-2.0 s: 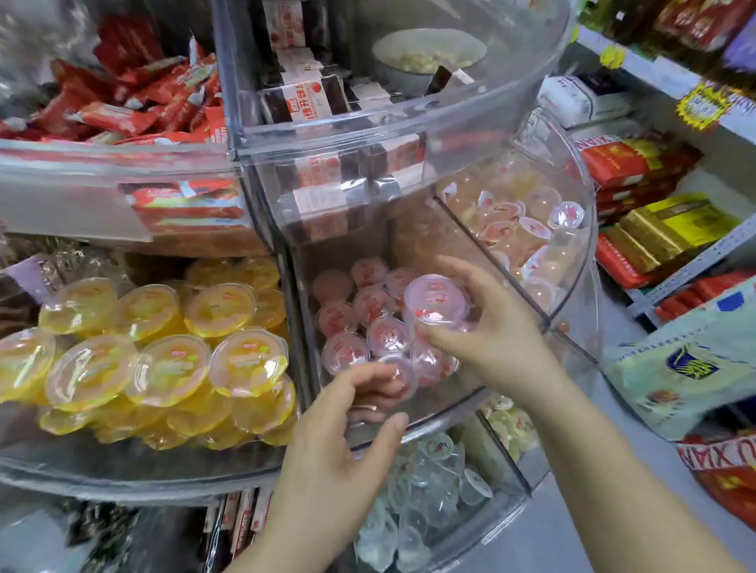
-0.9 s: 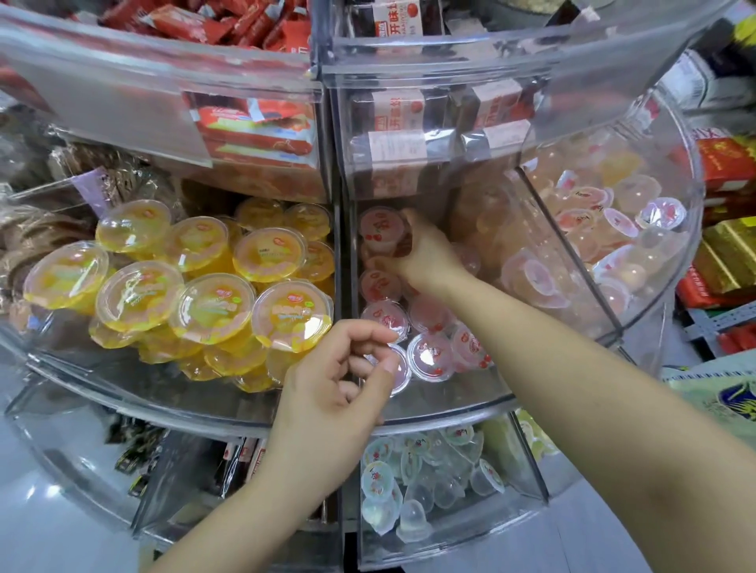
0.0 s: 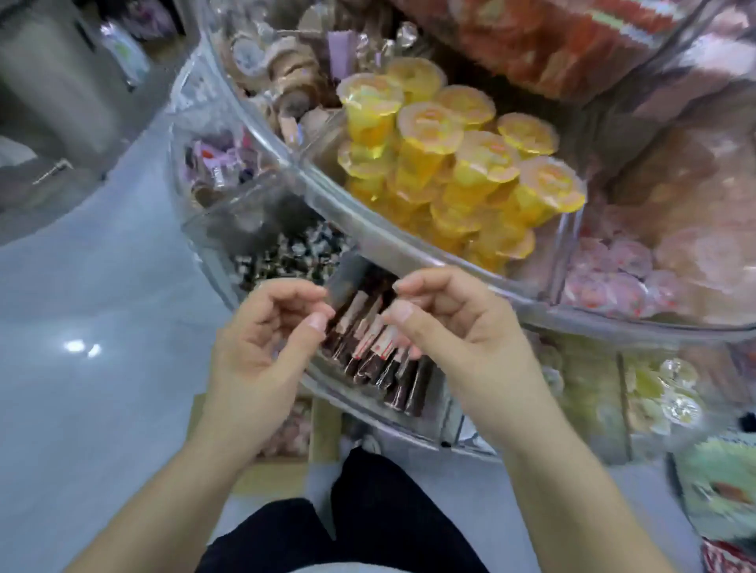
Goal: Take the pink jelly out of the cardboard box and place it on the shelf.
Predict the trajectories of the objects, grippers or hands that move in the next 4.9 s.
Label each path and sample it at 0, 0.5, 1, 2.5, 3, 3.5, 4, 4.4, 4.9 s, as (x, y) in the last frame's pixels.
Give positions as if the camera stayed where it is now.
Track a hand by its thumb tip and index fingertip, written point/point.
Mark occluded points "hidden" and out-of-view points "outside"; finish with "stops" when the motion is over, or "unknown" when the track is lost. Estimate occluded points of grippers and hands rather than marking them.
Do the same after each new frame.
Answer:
open cardboard box: (278, 443) (278, 443) (273, 430) (376, 501) stops
pink jelly cup: hidden hidden hidden hidden (355, 520) outside outside (634, 209) (570, 194)
pink jelly cup: hidden hidden hidden hidden (378, 499) outside outside (660, 186) (610, 169)
left hand: (327, 316)/(331, 297) (176, 471)/(179, 458) (201, 464)/(207, 449) (369, 519)/(360, 518) (364, 518)/(343, 518) outside outside (652, 233)/(640, 191) (575, 218)/(542, 170)
right hand: (389, 315)/(396, 302) (281, 450)/(291, 436) (316, 441)/(316, 439) (380, 506)/(371, 492) (377, 502)/(382, 489) outside outside (637, 204)/(657, 196) (597, 186)/(605, 170)

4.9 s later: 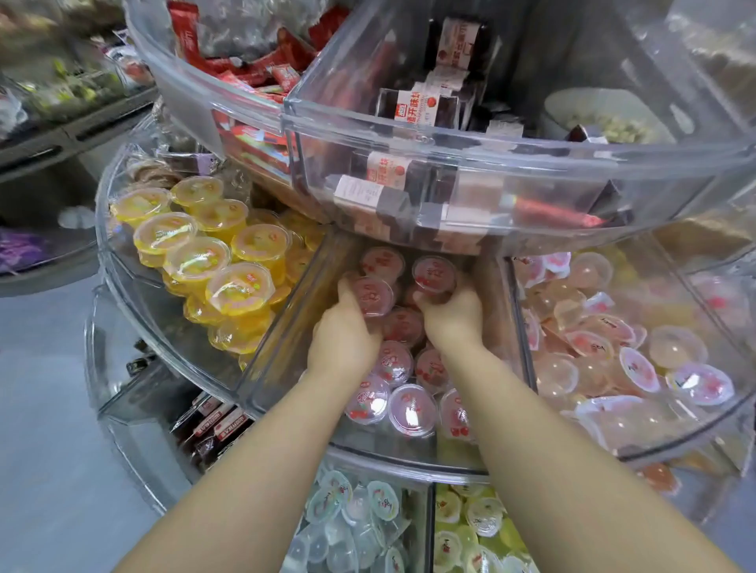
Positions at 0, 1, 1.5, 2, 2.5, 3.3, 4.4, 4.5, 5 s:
pink jelly cup: hidden hidden hidden hidden hidden outside (406, 303) stops
pink jelly cup: hidden hidden hidden hidden hidden outside (449, 312) (447, 311) (454, 313)
left hand: (374, 319)/(345, 271) (373, 314)/(348, 273) outside outside outside outside (416, 323)/(392, 288) (411, 317)/(390, 291) (406, 317)/(395, 283)
right hand: (416, 291)/(433, 275) (418, 301)/(439, 275) outside outside outside outside (444, 325)/(463, 289) (443, 325)/(466, 289) (437, 326)/(434, 321)

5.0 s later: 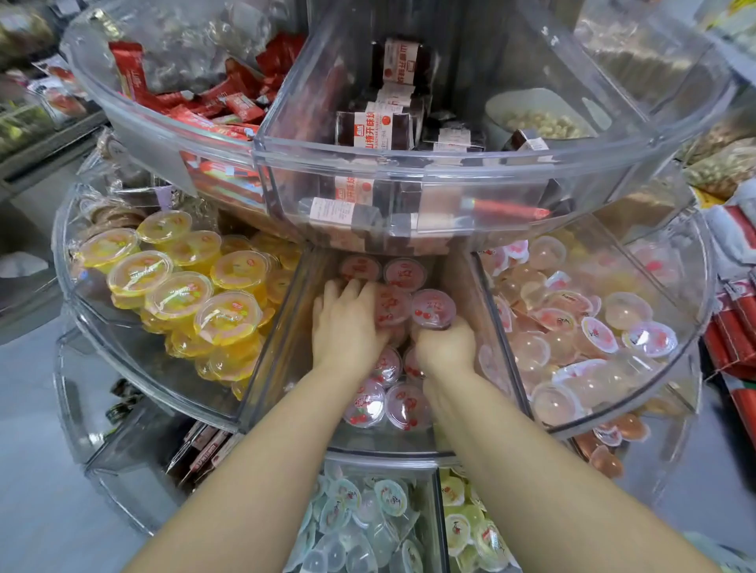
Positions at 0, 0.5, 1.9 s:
left hand: (389, 320)/(374, 289) (375, 316)/(379, 291) outside
right hand: (418, 323)/(415, 320) (419, 314)/(422, 312) outside

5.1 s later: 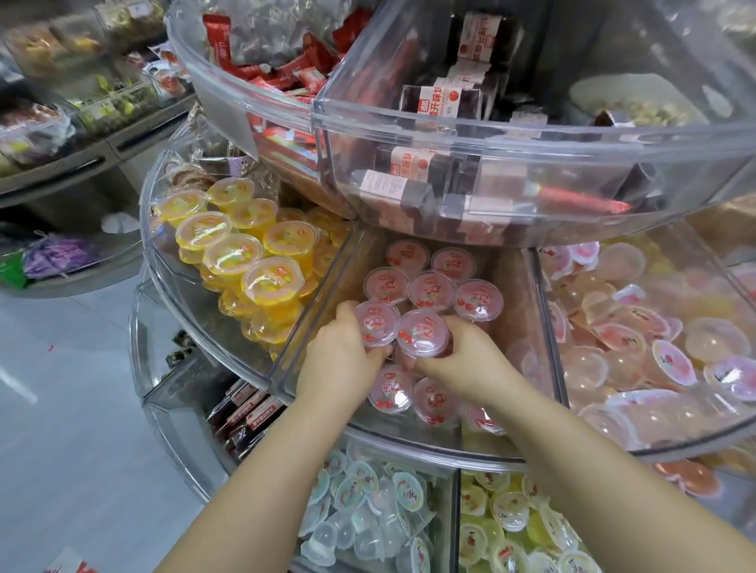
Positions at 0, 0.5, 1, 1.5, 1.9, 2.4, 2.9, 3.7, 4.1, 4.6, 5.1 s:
pink jelly cup: hidden hidden hidden hidden hidden outside outside (407, 345) (373, 366) (366, 361) (357, 365)
pink jelly cup: hidden hidden hidden hidden hidden outside outside (500, 375) (463, 345) (468, 338) (474, 336)
left hand: (388, 339)/(359, 306) (389, 333)/(353, 283) (214, 443)/(213, 431) outside outside outside outside (434, 378)/(418, 307) (374, 397)/(381, 333) (365, 382)/(378, 319) (345, 382)/(348, 355)
right hand: (400, 354)/(406, 330) (401, 357)/(410, 322) (265, 490)/(258, 474) outside outside/(294, 561) outside outside (483, 411)/(482, 339) (488, 366)/(476, 317) (481, 373)/(476, 312) (400, 387)/(375, 343)

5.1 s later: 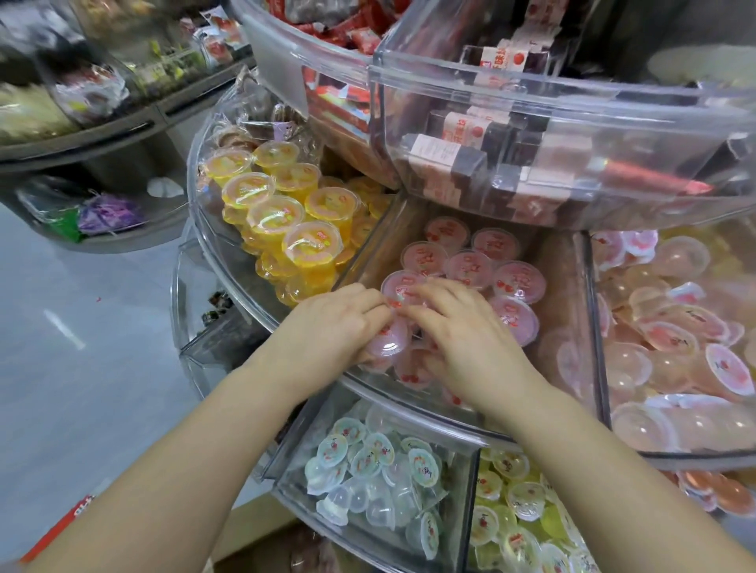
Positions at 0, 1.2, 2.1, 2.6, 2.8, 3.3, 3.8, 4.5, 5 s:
pink jelly cup: (387, 337) (374, 332) hidden hidden hidden hidden (284, 397) hidden hidden
pink jelly cup: hidden hidden hidden hidden (291, 558) outside (186, 529) (426, 347) (421, 348)
pink jelly cup: hidden hidden hidden (299, 536) (301, 541) outside (271, 557) (484, 366) (479, 364)
left hand: (374, 351)/(379, 326) (345, 325)/(363, 307) outside (299, 567)/(295, 562) (295, 566)/(288, 552) outside/(196, 564) (245, 565)/(202, 470) (437, 388)/(449, 319) (411, 368)/(433, 334)
right hand: (428, 363)/(407, 317) (472, 346)/(444, 323) (299, 569)/(297, 562) (295, 549)/(304, 541) (298, 556)/(303, 534) outside/(235, 552) outside/(244, 495) (472, 390)/(448, 326) (457, 393)/(453, 331)

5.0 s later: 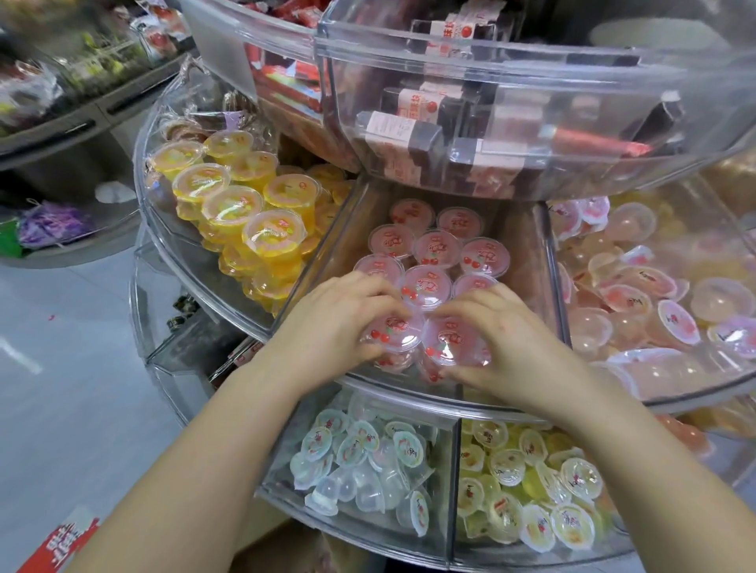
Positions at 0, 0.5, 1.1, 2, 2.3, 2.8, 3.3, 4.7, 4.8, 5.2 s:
pink jelly cup: hidden hidden (356, 321) hidden hidden hidden hidden (341, 307) (341, 307) hidden
pink jelly cup: hidden hidden hidden hidden hidden outside outside (395, 330) (391, 331) (349, 273)
pink jelly cup: hidden hidden hidden hidden hidden (304, 546) outside (505, 339) (510, 341) (510, 344)
left hand: (387, 350)/(405, 315) (369, 348)/(398, 303) (373, 348)/(379, 307) outside outside outside outside (434, 355)/(418, 299) (427, 356)/(412, 297) (395, 296)/(358, 225)
right hand: (434, 369)/(425, 310) (439, 369)/(440, 328) (434, 382)/(439, 326) outside (311, 558)/(309, 533) (306, 558)/(305, 548) outside/(232, 556) (503, 378)/(495, 308) (504, 367)/(487, 306) (507, 382)/(499, 298)

